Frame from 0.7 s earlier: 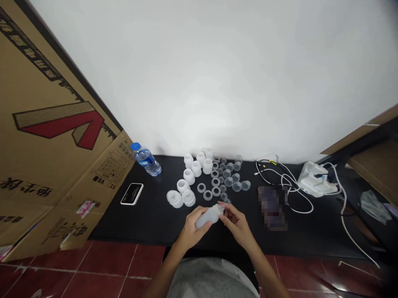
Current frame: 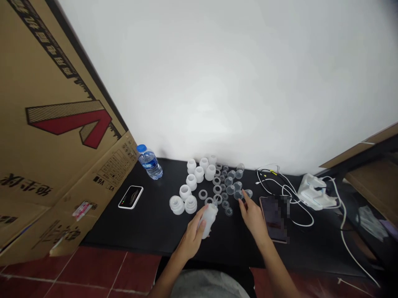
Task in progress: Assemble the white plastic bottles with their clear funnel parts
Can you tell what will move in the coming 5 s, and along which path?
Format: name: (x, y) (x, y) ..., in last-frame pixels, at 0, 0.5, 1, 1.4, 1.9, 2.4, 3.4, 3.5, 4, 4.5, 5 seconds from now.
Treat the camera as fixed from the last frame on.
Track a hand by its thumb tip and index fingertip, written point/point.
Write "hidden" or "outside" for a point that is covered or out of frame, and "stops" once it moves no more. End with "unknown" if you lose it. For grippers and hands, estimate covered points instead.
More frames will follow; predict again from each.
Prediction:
clear screw ring with funnel tip: (213, 207) (215, 208) (225, 220) (224, 222) (225, 223) (225, 223) (224, 225) (224, 224) (223, 222) (224, 227) (224, 224)
clear plastic cap: (238, 195) (241, 215) (240, 216) (233, 221) (231, 222) (231, 223) (230, 224) (230, 224) (228, 223) (228, 227) (228, 223)
left hand: (205, 220)/(207, 206) (206, 220)/(209, 210) (213, 230)/(212, 218) (213, 229)/(207, 218) (213, 229)/(208, 219) (213, 229)/(208, 219) (212, 228)/(210, 221) (213, 228)/(210, 221) (213, 230)/(209, 220) (213, 231)/(210, 222) (215, 233)/(216, 219)
right hand: (242, 199)/(240, 191) (243, 213)/(244, 210) (248, 214)/(242, 213) (238, 220)/(236, 219) (236, 222)/(234, 222) (236, 222)/(234, 222) (234, 225)/(232, 222) (234, 226)/(232, 223) (231, 217)/(232, 230) (229, 217)/(232, 235) (231, 213)/(236, 233)

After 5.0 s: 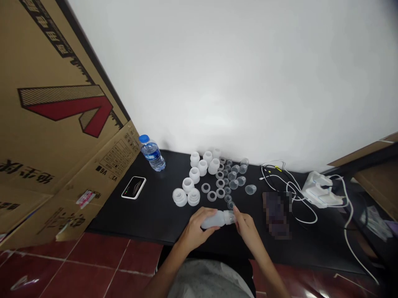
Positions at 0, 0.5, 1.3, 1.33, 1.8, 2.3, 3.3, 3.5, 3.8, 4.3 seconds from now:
white plastic bottle: (213, 219) (211, 219) (188, 213) stops
clear screw ring with funnel tip: (227, 218) (215, 217) (188, 212) stops
clear plastic cap: (231, 217) (216, 217) (188, 211) stops
left hand: (218, 227)/(219, 213) (213, 223)/(215, 209) (191, 218)/(187, 210) (190, 217)/(187, 210) (189, 216)/(182, 211) (200, 230)/(199, 237) (216, 222)/(220, 223) (215, 220)/(221, 212) (215, 215)/(219, 199) (217, 206)/(217, 196)
right hand: (234, 208)/(238, 227) (231, 214)/(226, 228) (231, 210)/(237, 204) (231, 210)/(237, 204) (238, 204)/(238, 202) (238, 210)/(236, 210) (232, 207)/(231, 203) (233, 206)/(231, 206) (234, 206)/(232, 208) (232, 210)/(229, 205)

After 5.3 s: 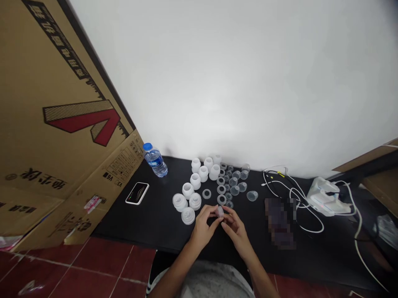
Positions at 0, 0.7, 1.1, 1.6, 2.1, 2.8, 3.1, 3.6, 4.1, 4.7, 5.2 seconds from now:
clear funnel tip: (221, 212) (220, 213) (222, 216) (222, 214) (216, 215) (214, 214) (218, 216) (225, 221) (233, 217) (235, 214) (237, 212)
clear screw ring: (220, 211) (221, 213) (223, 215) (222, 215) (217, 216) (214, 214) (218, 217) (224, 222) (231, 217) (232, 215) (233, 214)
white plastic bottle: (215, 171) (215, 171) (215, 171) (215, 171) (215, 171) (234, 204) (220, 216) (220, 217) (217, 219) (218, 225) (218, 220)
left hand: (220, 217)/(219, 208) (222, 220)/(220, 210) (222, 221)/(221, 212) (218, 217)/(220, 213) (214, 213)/(218, 208) (217, 218)/(212, 207) (219, 223)/(220, 210) (223, 225)/(226, 214) (221, 221)/(220, 211) (223, 228)/(223, 216) (221, 223)/(220, 212)
right hand: (223, 221)/(222, 207) (224, 225)/(222, 204) (224, 216)/(222, 210) (223, 217)/(222, 211) (221, 180)/(219, 170) (243, 202)/(245, 199) (228, 216)/(226, 213) (219, 223)/(221, 209) (227, 216)/(225, 208) (230, 216)/(222, 222) (228, 220)/(224, 207)

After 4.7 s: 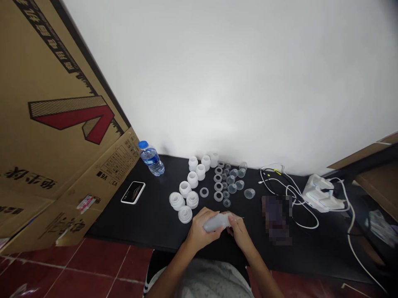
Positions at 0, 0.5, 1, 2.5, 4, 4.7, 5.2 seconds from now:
clear funnel tip: (233, 212) (235, 210) (232, 209) (233, 215) (234, 215) (223, 208) (215, 204)
clear screw ring: (230, 213) (230, 212) (227, 211) (227, 217) (230, 217) (230, 215) (213, 209)
white plastic bottle: (216, 223) (215, 218) (213, 218) (213, 220) (218, 223) (219, 223) (206, 224)
left hand: (220, 226)/(221, 214) (219, 221)/(218, 210) (218, 221)/(217, 209) (220, 222)/(219, 212) (224, 230)/(223, 214) (222, 230)/(222, 215) (206, 227)/(207, 214)
right hand: (228, 214)/(219, 220) (226, 217)/(222, 205) (226, 212)/(229, 215) (233, 212)/(236, 226) (228, 217)/(227, 213) (232, 212)/(225, 212) (246, 193)/(252, 188)

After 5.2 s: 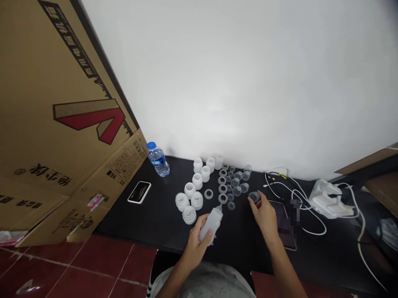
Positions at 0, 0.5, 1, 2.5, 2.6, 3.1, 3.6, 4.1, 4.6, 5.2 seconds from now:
clear funnel tip: (220, 207) (229, 214) (229, 212) (203, 216) stops
clear screw ring: (218, 212) (225, 219) (225, 216) (203, 216) stops
white plastic bottle: (211, 226) (214, 229) (214, 226) (203, 216) stops
clear plastic cap: (254, 197) (237, 209) (228, 212) (202, 216) stops
white plastic bottle: (197, 180) (197, 180) (197, 180) (197, 180) (200, 183) (211, 192) (205, 189) stops
clear screw ring: (223, 199) (223, 199) (223, 199) (223, 199) (223, 199) (223, 199) (223, 199) (223, 199) (223, 199) (224, 212)
left hand: (212, 229)/(211, 217) (216, 231)/(217, 219) (214, 229)/(217, 217) (208, 235)/(208, 242) (209, 234)/(209, 242) (207, 228)/(205, 240) (206, 230)/(205, 241) (212, 236)/(214, 244) (219, 231)/(223, 219) (224, 219)/(227, 210)
right hand: (251, 197)/(257, 191) (242, 204)/(241, 207) (228, 212)/(229, 215) (204, 185)/(198, 180) (204, 186)/(202, 185) (217, 197)/(216, 196) (207, 188)/(206, 189) (236, 197)/(234, 199) (228, 204)/(225, 207) (236, 208)/(235, 205)

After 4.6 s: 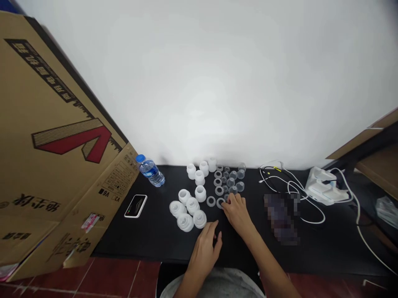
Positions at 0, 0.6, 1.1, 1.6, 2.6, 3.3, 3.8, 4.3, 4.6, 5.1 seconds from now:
white plastic bottle: (200, 194) (200, 194) (200, 194) (200, 194) (200, 194) (200, 194) (204, 194) (222, 218) (219, 214) (222, 217)
clear screw ring: (220, 203) (222, 213) (223, 216) (220, 215) (226, 221) (225, 219) (222, 222) (227, 231) (230, 231) (239, 229)
clear funnel tip: (228, 206) (230, 206) (226, 216) (222, 217) (225, 221) (224, 219) (221, 222) (227, 230) (230, 230) (240, 229)
left hand: (218, 234)/(221, 221) (222, 221)/(225, 211) (223, 223)/(222, 219) (222, 221)/(221, 210) (227, 228)/(227, 215) (221, 220)/(222, 216) (216, 220)/(222, 215) (226, 236)/(226, 226) (229, 233)/(229, 225) (225, 235)/(236, 223)
right hand: (225, 205)/(223, 208) (233, 207)/(232, 205) (224, 219)/(225, 211) (226, 228)/(222, 211) (225, 224)/(222, 212) (225, 200)/(220, 196) (209, 197)/(207, 194) (230, 237)/(228, 212) (228, 238)/(225, 216) (232, 234)/(227, 216)

